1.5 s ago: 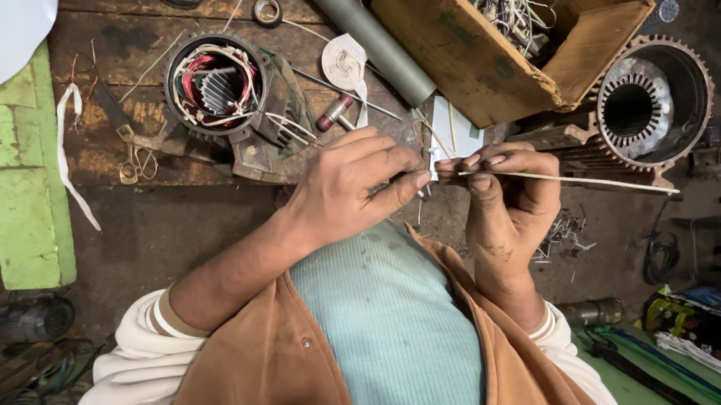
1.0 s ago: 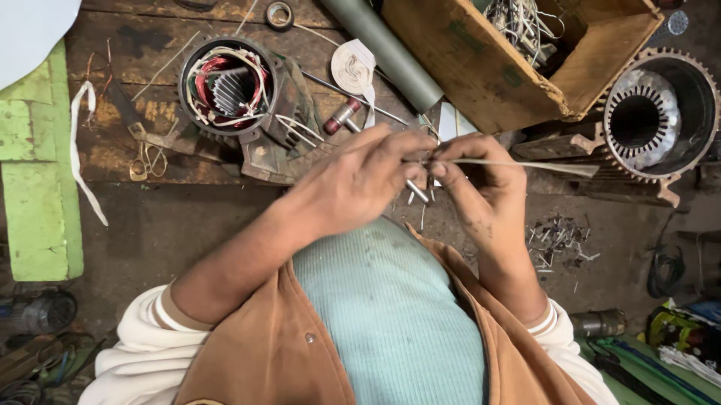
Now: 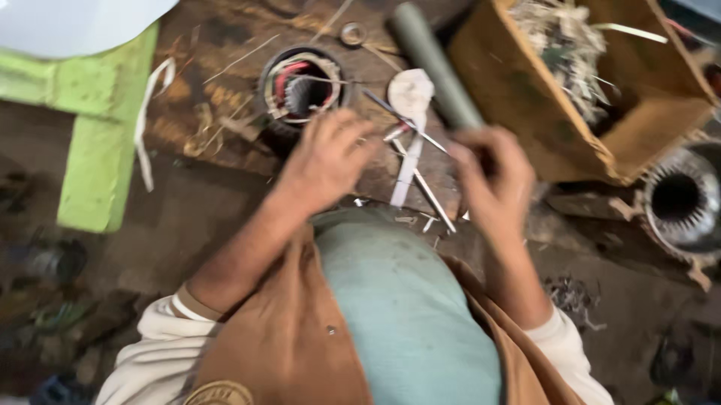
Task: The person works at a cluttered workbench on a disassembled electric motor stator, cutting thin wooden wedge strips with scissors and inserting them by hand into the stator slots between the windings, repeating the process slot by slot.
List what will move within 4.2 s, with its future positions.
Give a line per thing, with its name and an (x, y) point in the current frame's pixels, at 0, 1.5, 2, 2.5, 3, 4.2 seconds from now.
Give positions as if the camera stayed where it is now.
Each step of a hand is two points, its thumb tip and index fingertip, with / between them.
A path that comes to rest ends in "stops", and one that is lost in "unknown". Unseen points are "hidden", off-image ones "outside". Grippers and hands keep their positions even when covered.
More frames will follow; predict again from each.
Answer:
long thin cream strip: (332, 20) (332, 20) (332, 20) (332, 20) (295, 67) (388, 233)
left hand: (362, 159)/(377, 145) (320, 122)/(327, 112) (263, 161)/(254, 150) (170, 116)/(162, 113) (221, 118)/(220, 107) (239, 87)/(235, 62)
right hand: (456, 152)/(462, 147) (515, 229)/(504, 226) (404, 228)/(419, 195) (339, 216)/(350, 189) (293, 231)/(304, 210) (261, 125)/(251, 107)

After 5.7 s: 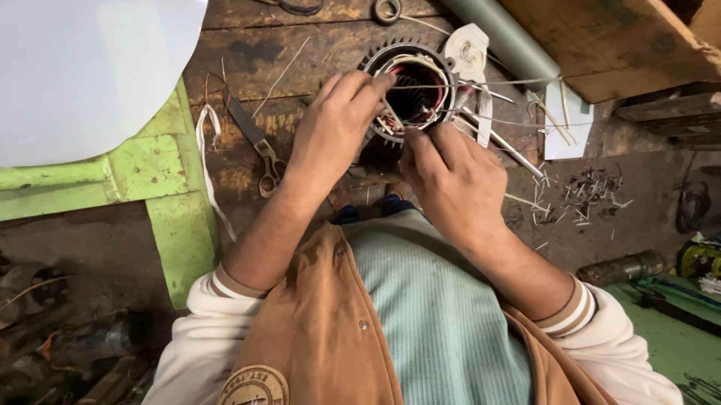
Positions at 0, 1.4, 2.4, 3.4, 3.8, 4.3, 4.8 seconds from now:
brass-handled scissors: (260, 149) (260, 149) (296, 166) (292, 155) (284, 159) stops
long thin cream strip: (513, 198) (431, 204) (225, 217) (225, 272) (414, 266) outside outside
left hand: (375, 108)/(387, 78) (395, 200)/(408, 187) (192, 207)/(194, 204) (271, 184)/(262, 179) (397, 257)/(394, 264) (621, 175)/(618, 154) (681, 174)/(661, 159)
right hand: (409, 155)/(412, 133) (416, 200)/(418, 188) (306, 187)/(308, 196) (311, 192)/(308, 180) (401, 244)/(399, 241) outside outside

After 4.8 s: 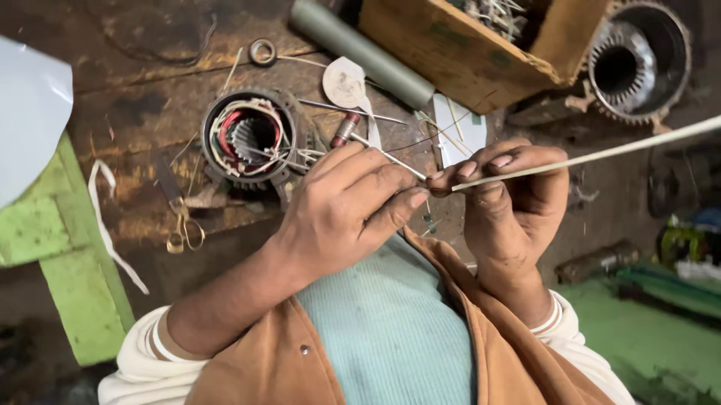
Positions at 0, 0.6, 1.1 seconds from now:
motor stator with red windings: (250, 139) (252, 126) (258, 121)
long thin cream strip: (586, 159) (525, 89) (405, 87)
left hand: (419, 197)/(402, 184) (306, 137)/(298, 122) (269, 123)/(272, 99)
right hand: (488, 187)/(499, 173) (397, 128)/(399, 116) (312, 119)/(316, 118)

